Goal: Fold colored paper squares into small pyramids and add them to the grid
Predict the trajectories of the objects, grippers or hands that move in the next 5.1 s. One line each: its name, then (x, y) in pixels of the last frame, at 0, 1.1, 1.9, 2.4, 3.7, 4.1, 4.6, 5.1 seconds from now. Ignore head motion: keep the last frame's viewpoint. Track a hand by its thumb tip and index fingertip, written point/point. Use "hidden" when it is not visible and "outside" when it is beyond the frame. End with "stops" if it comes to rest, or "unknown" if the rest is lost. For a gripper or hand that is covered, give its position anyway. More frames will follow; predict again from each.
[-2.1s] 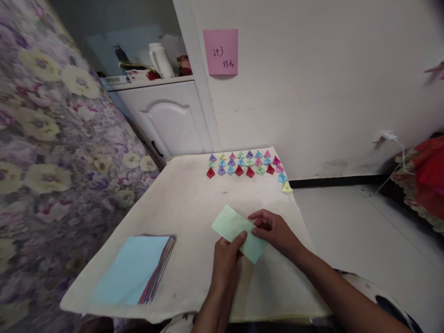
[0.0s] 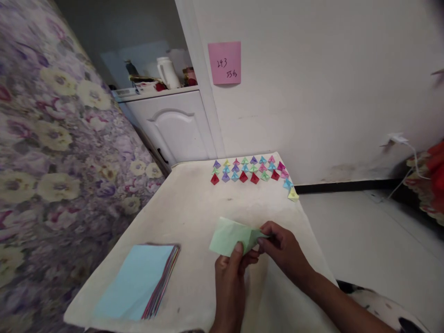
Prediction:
light green paper: (236, 239) (237, 241) (255, 235) (253, 237) (258, 254) (257, 250) (258, 247) (259, 247)
left hand: (243, 244)/(252, 244) (248, 244)/(247, 245) (258, 249)/(259, 257) (244, 243)/(246, 244) (244, 241)/(244, 234) (241, 241)/(251, 241) (259, 250)/(259, 244) (262, 250)/(261, 242)
right hand: (259, 239)/(264, 242) (262, 237)/(263, 232) (264, 236)/(272, 241) (262, 239)/(269, 244) (259, 254)/(264, 255) (263, 251)/(267, 253) (266, 247)/(268, 246) (265, 248)/(267, 248)

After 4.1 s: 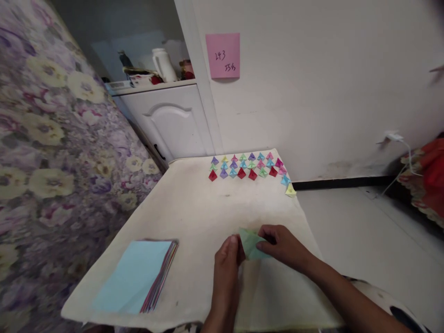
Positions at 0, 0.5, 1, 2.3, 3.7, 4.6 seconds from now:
light green paper: (254, 245) (255, 242) (256, 242) (253, 244) (241, 242) (243, 244)
left hand: (239, 237)/(249, 236) (257, 244)/(256, 239) (259, 245)/(258, 237) (265, 247)/(269, 250) (253, 242)/(253, 235) (256, 244)/(254, 235)
right hand: (260, 246)/(264, 248) (263, 242)/(265, 241) (262, 243)/(264, 243) (265, 247)/(264, 244) (267, 234)/(259, 232) (267, 235)/(260, 234)

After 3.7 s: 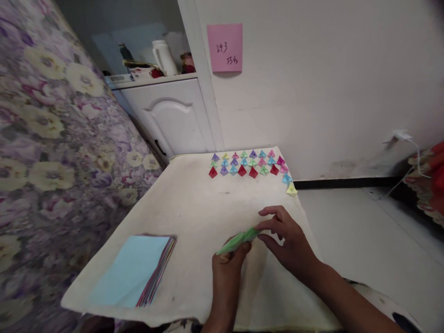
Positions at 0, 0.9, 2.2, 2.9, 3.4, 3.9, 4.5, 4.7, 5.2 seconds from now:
light green paper: (238, 240) (240, 243) (245, 243) (256, 243) (263, 242) (264, 242) (258, 234) (253, 231) (253, 231)
left hand: (250, 242)/(250, 234) (253, 244)/(252, 235) (257, 246)/(257, 233) (263, 258)/(266, 237) (255, 243)/(262, 236) (253, 240)/(264, 239) (250, 239)/(256, 232) (248, 240)/(255, 230) (249, 243)/(248, 236)
right hand: (265, 234)/(257, 232) (265, 235)/(258, 233) (259, 245)/(255, 245) (267, 256)/(258, 252) (266, 256)/(259, 249) (265, 254)/(262, 252) (261, 247)/(255, 247) (260, 245)/(253, 244) (261, 241)/(253, 231)

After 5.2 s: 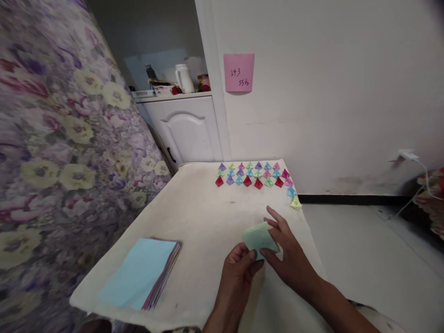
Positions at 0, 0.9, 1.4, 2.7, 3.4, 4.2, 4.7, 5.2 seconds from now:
light green paper: (259, 240) (258, 247) (258, 246) (253, 245) (254, 247) (255, 246) (253, 248) (253, 250)
left hand: (255, 252)/(254, 245) (262, 254)/(263, 253) (251, 249)/(253, 253) (255, 250)/(256, 246) (258, 252)/(258, 248) (259, 255)/(260, 249) (258, 256)/(259, 255) (255, 259)/(259, 258)
right hand: (267, 250)/(260, 240) (263, 251)/(262, 247) (262, 255)/(261, 246) (269, 246)/(265, 233) (268, 244)/(264, 232) (263, 250)/(260, 248) (263, 253)/(258, 251) (268, 256)/(255, 256)

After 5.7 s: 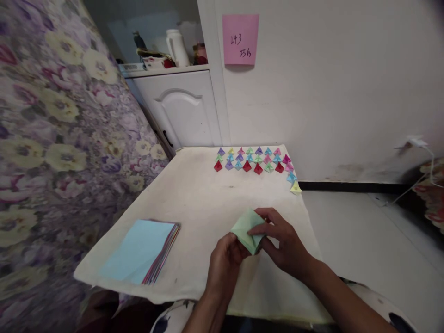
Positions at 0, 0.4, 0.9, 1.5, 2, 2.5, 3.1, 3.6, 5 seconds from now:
light green paper: (249, 230) (248, 230) (250, 230) (256, 237) (258, 239) (256, 243) (248, 241) (250, 242) (251, 235)
left hand: (238, 230)/(249, 232) (246, 230)/(252, 234) (251, 233)/(253, 229) (258, 239)/(259, 240) (260, 242)/(260, 235) (259, 242)/(252, 231) (249, 236)/(243, 238) (247, 234)/(243, 247) (257, 238)/(253, 240)
right hand: (265, 237)/(250, 235) (264, 239)/(248, 236) (257, 232)/(254, 217) (256, 226)/(261, 233) (258, 229)/(258, 229) (253, 236)/(249, 230) (250, 243)/(252, 242) (250, 241)/(253, 243) (256, 234)/(257, 238)

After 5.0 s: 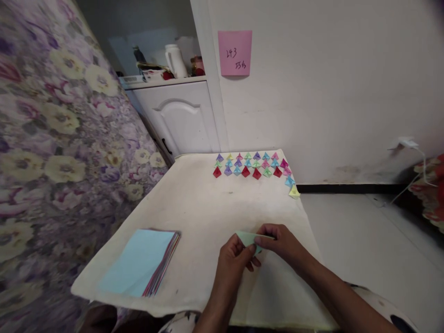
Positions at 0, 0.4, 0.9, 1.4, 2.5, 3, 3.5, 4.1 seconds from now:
left hand: (259, 244)/(254, 246) (259, 244)/(256, 244) (256, 240)/(258, 248) (265, 249)/(263, 257) unknown

